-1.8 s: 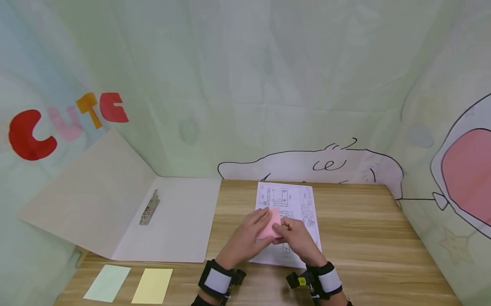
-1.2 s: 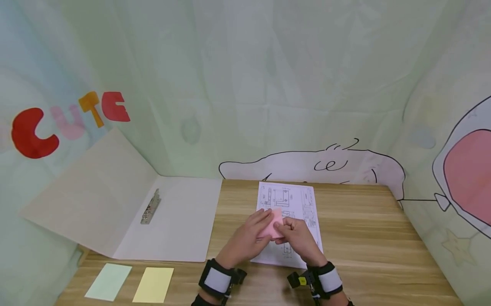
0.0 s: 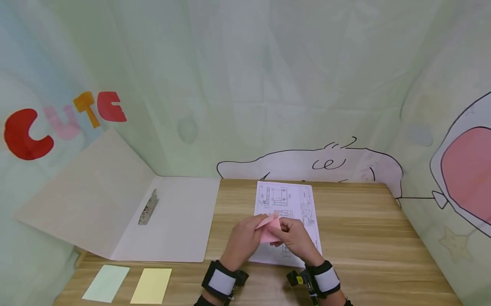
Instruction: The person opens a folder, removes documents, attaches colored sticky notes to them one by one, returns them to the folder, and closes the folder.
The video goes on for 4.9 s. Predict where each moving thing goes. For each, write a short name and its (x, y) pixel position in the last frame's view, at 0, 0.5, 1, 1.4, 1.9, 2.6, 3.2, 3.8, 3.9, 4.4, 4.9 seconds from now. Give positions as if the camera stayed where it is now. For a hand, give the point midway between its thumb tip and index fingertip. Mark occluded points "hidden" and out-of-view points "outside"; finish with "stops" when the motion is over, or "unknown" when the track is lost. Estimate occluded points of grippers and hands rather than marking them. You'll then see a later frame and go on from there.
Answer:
pink sticky note pad: (270, 235) (268, 236) (269, 237) (270, 233) (280, 227) (314, 212) (329, 202) stops
single pink sticky note: (268, 220) (260, 218) (258, 217) (251, 213) (246, 210) (258, 219) (257, 220) (258, 222) (259, 222) (261, 224) (267, 229)
left hand: (259, 218) (251, 218) (244, 214) (237, 209) (236, 210) (244, 218) (244, 219) (246, 221) (246, 221) (248, 223) (253, 227)
right hand: (259, 226) (261, 230) (263, 233) (265, 231) (275, 224) (308, 211) (323, 204) (327, 206) (326, 206) (325, 205) (298, 206)

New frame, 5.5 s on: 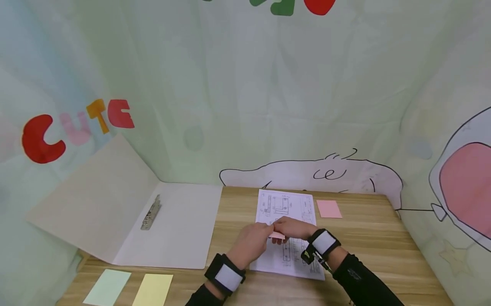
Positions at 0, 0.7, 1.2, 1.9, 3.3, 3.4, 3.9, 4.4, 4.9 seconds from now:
single pink sticky note: (277, 235) (275, 222) (274, 214) (271, 209) (271, 210) (272, 210) (273, 213) (268, 213) (268, 213)
left hand: (259, 234) (259, 229) (258, 220) (257, 215) (259, 222) (260, 223) (267, 227) (264, 228) (249, 232)
right hand: (262, 231) (263, 216) (267, 209) (264, 204) (265, 203) (267, 204) (278, 206) (280, 208) (298, 230)

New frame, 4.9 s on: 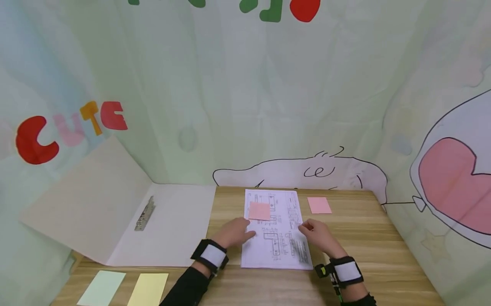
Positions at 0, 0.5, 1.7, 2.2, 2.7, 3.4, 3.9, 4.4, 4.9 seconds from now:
yellow sticky note pad: (148, 290) (148, 290) (157, 283) (162, 280) (194, 263) (267, 228) (280, 226) (284, 227) (286, 229)
left hand: (243, 229) (197, 255) (154, 281) (156, 269) (190, 250) (256, 217) (268, 217) (280, 234) (281, 236)
right hand: (290, 226) (303, 234) (310, 232) (308, 230) (300, 222) (277, 229) (278, 235) stops

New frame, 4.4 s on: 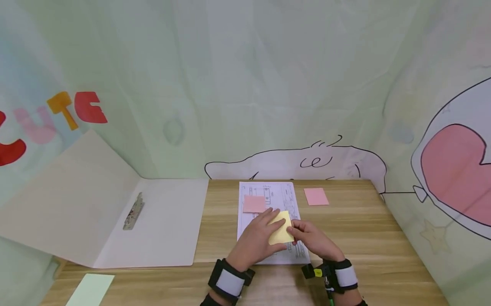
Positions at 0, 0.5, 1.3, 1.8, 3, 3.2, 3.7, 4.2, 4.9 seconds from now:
yellow sticky note pad: (280, 228) (282, 229) (282, 235) (283, 238) (282, 240) (282, 238) (282, 235) (281, 234) (305, 217)
single yellow sticky note: hidden hidden hidden (280, 227) (276, 223) (275, 222) (269, 221) (263, 220) (258, 229)
left hand: (276, 231) (276, 233) (267, 230) (270, 225) (266, 221) (265, 219) (258, 214) (252, 209) (248, 224)
right hand: (276, 230) (277, 231) (275, 231) (273, 231) (271, 228) (273, 227) (277, 228) (278, 228) (302, 212)

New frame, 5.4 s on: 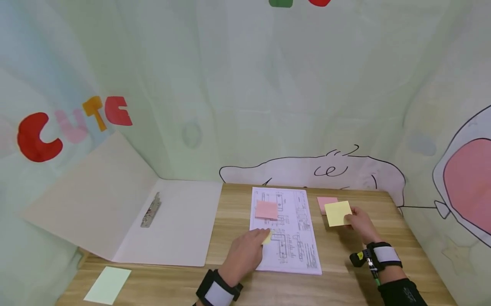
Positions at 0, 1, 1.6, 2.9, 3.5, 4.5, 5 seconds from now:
yellow sticky note pad: (338, 213) (356, 207) stops
single yellow sticky note: (267, 239) (267, 242) (270, 245) (281, 249) (290, 254) (294, 248) (293, 247)
left hand: (256, 235) (256, 239) (259, 242) (265, 244) (271, 248) (275, 254) (276, 253)
right hand: (335, 213) (355, 207) (354, 210) (270, 235) (275, 242) (281, 235) (280, 234)

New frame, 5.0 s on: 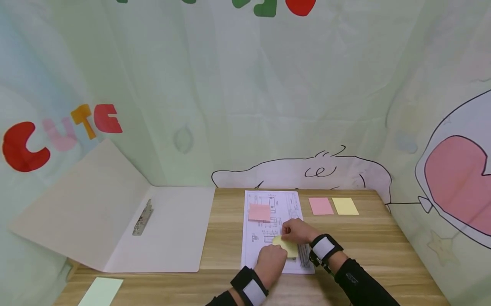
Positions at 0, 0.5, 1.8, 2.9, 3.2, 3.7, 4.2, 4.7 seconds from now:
left hand: (270, 255) (268, 259) (266, 261) (265, 263) (264, 264) (253, 257) (241, 265) (253, 263)
right hand: (274, 235) (272, 238) (272, 234) (285, 234) (288, 235) (289, 236) (286, 247) (289, 250)

